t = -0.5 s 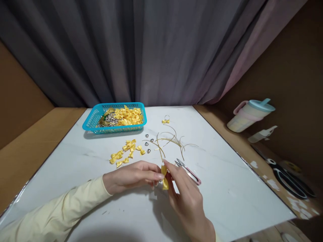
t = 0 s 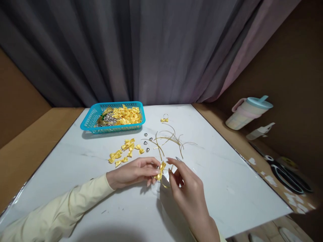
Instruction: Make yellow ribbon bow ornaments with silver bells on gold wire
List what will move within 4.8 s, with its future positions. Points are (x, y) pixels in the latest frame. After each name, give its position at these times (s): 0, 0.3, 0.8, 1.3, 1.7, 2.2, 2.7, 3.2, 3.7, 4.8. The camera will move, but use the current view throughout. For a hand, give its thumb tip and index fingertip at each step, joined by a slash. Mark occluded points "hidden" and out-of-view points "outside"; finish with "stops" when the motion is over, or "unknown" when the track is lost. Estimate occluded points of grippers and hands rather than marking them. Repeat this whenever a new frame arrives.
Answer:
yellow bow ornament with bell and wire loop: (161, 171) (158, 168) (159, 171) (161, 181) (160, 181) (162, 180) (172, 158) (164, 120) stops
left hand: (162, 171)/(161, 170) (158, 172)/(159, 168) (158, 174)/(159, 170) (161, 185)/(165, 182) (161, 186)/(162, 184) (161, 187)/(160, 181) (160, 173)/(163, 170) (161, 182)/(150, 179) (162, 203)/(152, 203) (156, 186)/(147, 192)
right hand: (175, 172)/(167, 161) (175, 173)/(164, 165) (178, 173)/(163, 170) (169, 167)/(164, 162) (164, 168)/(157, 175) (175, 169)/(178, 187) (177, 146)/(173, 148) (166, 111)/(168, 108) (155, 137)/(150, 144) (156, 162)/(156, 155)

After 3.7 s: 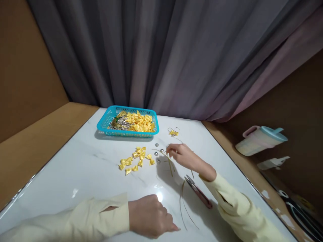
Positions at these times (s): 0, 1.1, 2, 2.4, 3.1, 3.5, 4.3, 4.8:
thin gold wire strand: (167, 155) (167, 157) (169, 183) (169, 182) (172, 188) (170, 175) (169, 177) (170, 177)
left hand: (176, 229)/(163, 225) (173, 208)/(160, 211) (172, 174)/(173, 189) (165, 165)/(168, 172) (176, 189)/(172, 203) (172, 173)/(170, 179) (168, 182)/(171, 184) (169, 179)/(167, 185)
right hand: (173, 151)/(166, 157) (169, 178)/(170, 170) (168, 185)/(172, 186) (170, 186)/(173, 180) (167, 182)/(165, 185) (177, 180)/(174, 185) (169, 178)/(174, 185) (172, 177)/(171, 181)

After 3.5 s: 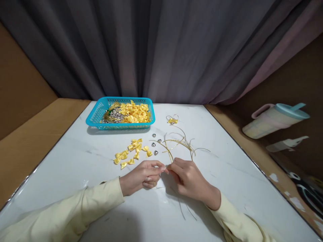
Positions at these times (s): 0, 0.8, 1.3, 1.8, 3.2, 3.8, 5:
left hand: (166, 167)/(166, 173) (164, 176)/(168, 177) (165, 173)/(164, 179) (165, 170)/(164, 175) (166, 164)/(162, 172) (157, 173)/(168, 164) (160, 172)/(163, 167)
right hand: (174, 173)/(170, 178) (164, 172)/(170, 178) (168, 171)/(167, 175) (164, 174)/(166, 181) (170, 169)/(161, 171) (169, 169)/(161, 177) (167, 167)/(161, 174)

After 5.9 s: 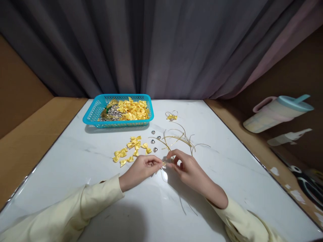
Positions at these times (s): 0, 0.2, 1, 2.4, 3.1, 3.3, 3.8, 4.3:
thin gold wire strand: (166, 163) (166, 163) (166, 164) (164, 169) (165, 170) (164, 170) (166, 168) (166, 171)
left hand: (164, 164)/(164, 167) (164, 164)/(164, 167) (164, 164)/(165, 167) (163, 166)/(163, 174) (163, 165)/(164, 171) (163, 164)/(164, 171) (162, 163)/(161, 170) (162, 164)/(160, 172)
right hand: (170, 162)/(167, 161) (171, 164)/(170, 165) (179, 170)/(165, 168) (171, 171)/(170, 178) (168, 182)/(169, 175) (165, 178)/(166, 175) (175, 169)/(170, 176) unknown

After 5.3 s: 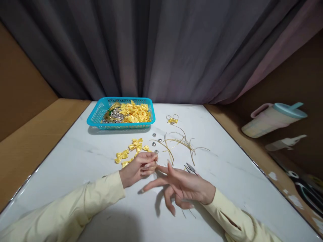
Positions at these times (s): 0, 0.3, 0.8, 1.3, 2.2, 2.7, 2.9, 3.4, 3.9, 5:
thin gold wire strand: (157, 165) (162, 169) (171, 176) (169, 183) (172, 153) (174, 163) (174, 160) (177, 157) (171, 172) (174, 173)
yellow ribbon bow: (118, 158) (118, 158) (118, 158) (118, 158) (118, 158) (118, 158) (118, 158) (118, 158) hidden (170, 167)
left hand: (159, 156)/(154, 162) (165, 175)/(165, 183) (171, 195)/(168, 194) (165, 191)/(167, 191) (166, 202)/(173, 193) (137, 136)/(134, 139) (121, 62)/(115, 71) (126, 129)/(116, 136) unknown
right hand: (165, 159)/(146, 169) (166, 155)/(153, 170) (177, 153)/(177, 157) (178, 159)/(171, 181) (174, 153)/(170, 155) (177, 158)/(174, 160) (177, 157)/(173, 160) (182, 159)/(180, 161) (172, 168)/(174, 175) (174, 171)/(173, 173)

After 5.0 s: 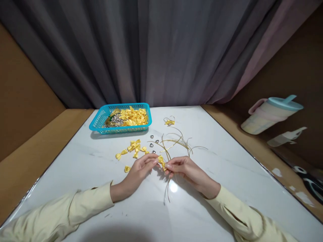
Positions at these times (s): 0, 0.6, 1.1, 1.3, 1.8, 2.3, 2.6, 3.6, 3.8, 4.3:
thin gold wire strand: (166, 168) (156, 169) hidden hidden hidden hidden hidden (164, 165) (164, 166) (165, 162)
yellow ribbon bow: (162, 163) (154, 159) (147, 160) (147, 160) (147, 160) (147, 160) (147, 160) hidden hidden hidden
yellow ribbon bow: (145, 150) (145, 150) (148, 152) (157, 161) (163, 169) (162, 169) (164, 170) (158, 163) stops
left hand: (158, 160)/(159, 160) (144, 143)/(146, 144) (147, 151)/(144, 154) (151, 158)/(152, 162) (149, 179)/(154, 176) (149, 174)/(148, 183) (145, 180)/(156, 179) (158, 162)/(156, 174) stops
right hand: (165, 166)/(165, 169) (162, 170)/(162, 174) (162, 162)/(161, 167) (161, 167)/(157, 170) (174, 176)/(160, 171) (176, 178)/(163, 173) (176, 178)/(162, 172) (164, 164)/(162, 171) (164, 163)/(162, 169) (166, 159)/(165, 166)

